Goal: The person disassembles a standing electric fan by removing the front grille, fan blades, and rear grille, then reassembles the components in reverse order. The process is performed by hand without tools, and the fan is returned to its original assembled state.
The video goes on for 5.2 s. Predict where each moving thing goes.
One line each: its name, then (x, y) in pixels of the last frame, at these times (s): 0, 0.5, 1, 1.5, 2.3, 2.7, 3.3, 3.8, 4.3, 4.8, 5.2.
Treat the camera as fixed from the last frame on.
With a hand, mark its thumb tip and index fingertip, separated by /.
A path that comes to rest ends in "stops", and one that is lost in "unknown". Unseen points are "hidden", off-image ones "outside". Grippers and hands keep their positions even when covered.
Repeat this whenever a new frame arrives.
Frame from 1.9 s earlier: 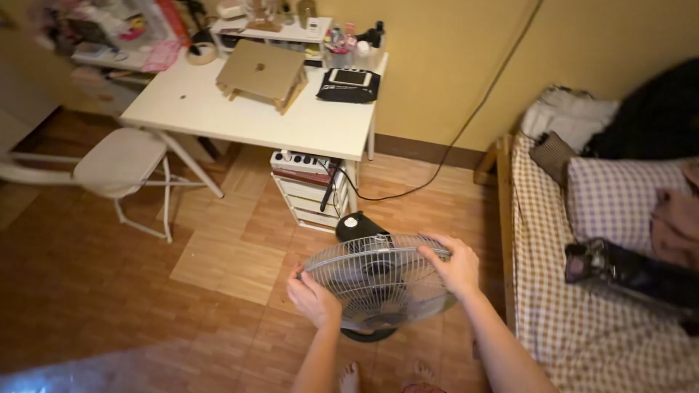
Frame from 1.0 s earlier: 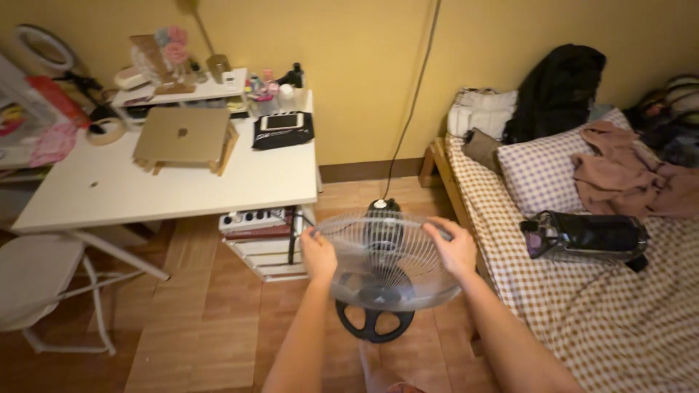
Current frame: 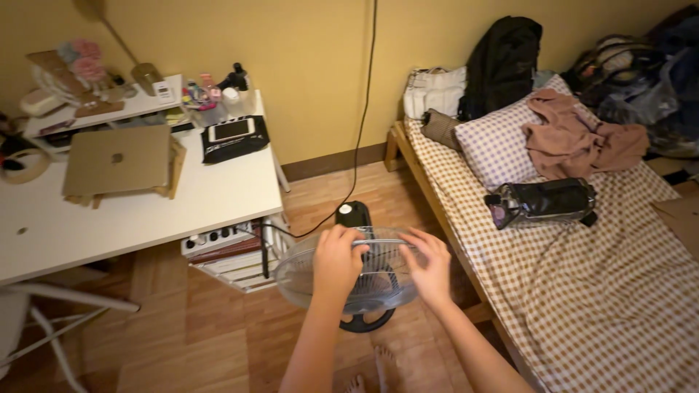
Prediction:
black standing fan with rear grille: (356, 233) (351, 225) (358, 238) (365, 243) (350, 246) (348, 247) (342, 245) (340, 248) (351, 241) (354, 247) (357, 243)
round wire front grille: (352, 282) (350, 278) (349, 282) (360, 284) (347, 291) (345, 293) (341, 292) (341, 295) (353, 279) (367, 290) (372, 287)
left hand: (367, 247)/(361, 239) (363, 251)/(371, 236) (442, 264)/(441, 251) (439, 279)/(443, 256) (451, 322)/(450, 301) (423, 312)/(424, 307) (405, 313)/(394, 309) (385, 316)/(386, 309) (390, 312)/(396, 304) (373, 325)/(362, 317) (332, 322)/(315, 323)
right hand: (403, 250)/(405, 238) (430, 246)/(429, 236) (439, 259)/(440, 272) (441, 261)/(444, 263) (436, 274)/(425, 278) (431, 276)/(423, 276) (410, 287)/(403, 290) (408, 288)/(401, 288) (431, 282)/(426, 279) (402, 316)/(392, 315) (350, 321)/(341, 323)

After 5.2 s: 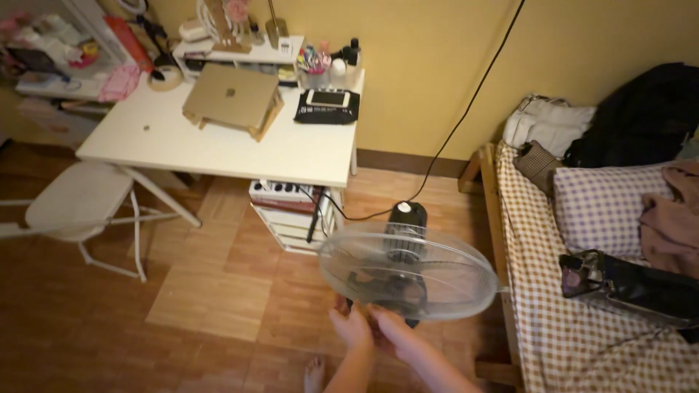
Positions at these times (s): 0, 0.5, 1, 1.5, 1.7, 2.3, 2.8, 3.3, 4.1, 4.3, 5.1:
black standing fan with rear grille: (405, 237) (401, 231) (401, 237) (409, 239) (409, 243) (423, 251) (424, 243) (413, 242) (399, 238) stops
round wire front grille: (404, 284) (396, 270) (394, 271) (401, 274) (406, 280) (428, 294) (432, 286) (418, 282) (402, 277) (406, 279) (406, 283)
left hand: (355, 299)/(339, 293) (336, 254)/(325, 245) (331, 240)/(330, 238) (324, 250)/(332, 249) (327, 265)/(338, 275) (340, 279)/(356, 281) (345, 269)/(358, 269) (327, 268)/(343, 268) (320, 256)/(338, 251) (322, 257)/(338, 253) (329, 251)/(343, 252)
right hand: (372, 305)/(363, 304) (345, 248)/(335, 225) (327, 235)/(327, 231) (333, 243)/(326, 229) (338, 251)/(335, 236) (404, 325)/(398, 320) (394, 305)/(379, 292) (427, 318)/(425, 316) (497, 274)/(479, 275) (497, 277)/(478, 274) (493, 284)/(481, 282)

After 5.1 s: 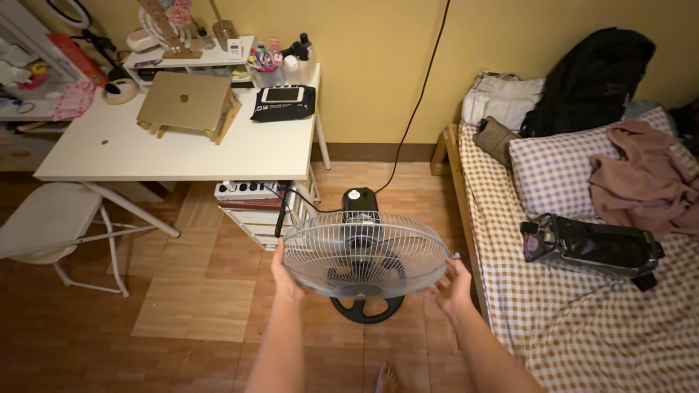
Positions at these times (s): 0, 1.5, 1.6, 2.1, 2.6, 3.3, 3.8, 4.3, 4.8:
round wire front grille: (364, 265) (363, 303) (358, 320) (306, 368) (242, 382) (236, 339) (242, 336) (224, 337) (224, 337)
left hand: (279, 241)/(299, 241) (269, 282)/(288, 280) (268, 301)/(288, 294) outside outside (227, 385)/(220, 383) (235, 381)/(225, 383) (223, 384)/(225, 379) (235, 390)/(243, 378)
right hand: (449, 257)/(442, 257) (449, 285)/(437, 285) (440, 297)/(431, 295) (376, 353)/(373, 354) (281, 385)/(282, 386) (272, 351)/(277, 342) (269, 353)/(272, 352) (248, 372)/(251, 364) (277, 380)/(282, 358)

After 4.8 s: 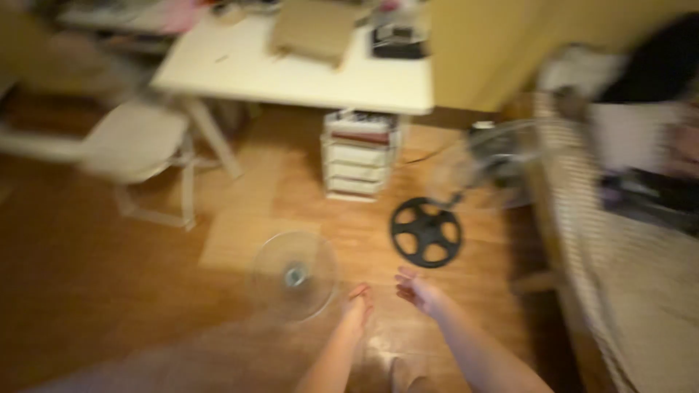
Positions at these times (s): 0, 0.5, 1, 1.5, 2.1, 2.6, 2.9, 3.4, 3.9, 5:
black standing fan with rear grille: (486, 164) (486, 164) (486, 164) (486, 164) (476, 146) (483, 143) (481, 145) (478, 149) (501, 132) (500, 129)
black blade lock cap: (504, 177) (504, 177) (504, 177) (498, 173) (489, 180) (500, 174) (506, 172) (479, 190) (496, 174) (490, 180)
left hand: (367, 288)/(370, 280) (459, 249)/(450, 247) (506, 207)/(499, 196) (505, 168)/(507, 149) (498, 163)/(502, 153) (514, 167)/(503, 152) (504, 164)/(498, 157) (492, 163)/(494, 157) stops
right hand: (403, 280)/(400, 267) (498, 249)/(494, 250) (524, 207)/(513, 206) (492, 184)/(480, 187) (477, 192)/(472, 192) (478, 190)/(484, 192) (492, 184)/(483, 196) (476, 200)/(457, 202) (486, 193)/(479, 201) (492, 197)/(477, 199)

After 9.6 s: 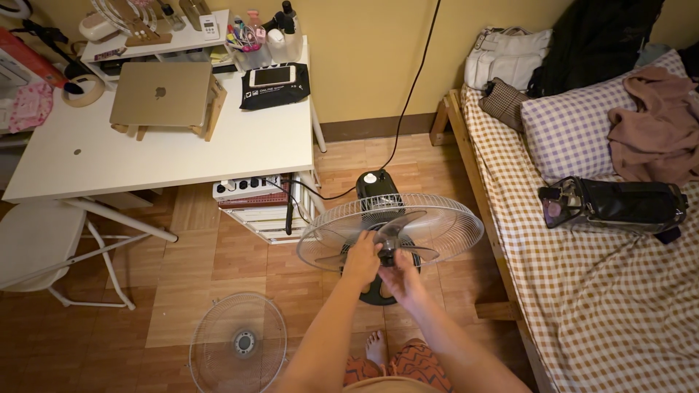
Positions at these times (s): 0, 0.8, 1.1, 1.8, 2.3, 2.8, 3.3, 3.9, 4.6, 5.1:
translucent fan blade: (388, 241) (389, 242) (389, 242) (389, 240) (387, 242) (385, 246) (385, 246) (388, 252) (384, 252) (385, 258)
black blade lock cap: (388, 258) (389, 258) (387, 259) (389, 257) (414, 269) (394, 261) hidden hidden hidden hidden
left hand: (376, 246)/(377, 234) (379, 245)/(379, 236) (379, 245)/(378, 236) (379, 245)/(377, 235) (378, 243)/(376, 234) (379, 251)/(379, 239) (384, 264)/(380, 238) (388, 270)/(381, 245) (379, 267)/(378, 244) (382, 273)/(374, 250)
right hand: (401, 254)/(391, 256) (400, 254)/(393, 254) (398, 253)/(384, 256) (398, 251)/(384, 254) (418, 257)/(412, 256) (386, 260)/(396, 243) (386, 264)/(385, 240) (393, 270)/(392, 247) (384, 272)/(394, 252) (381, 273)/(384, 254)

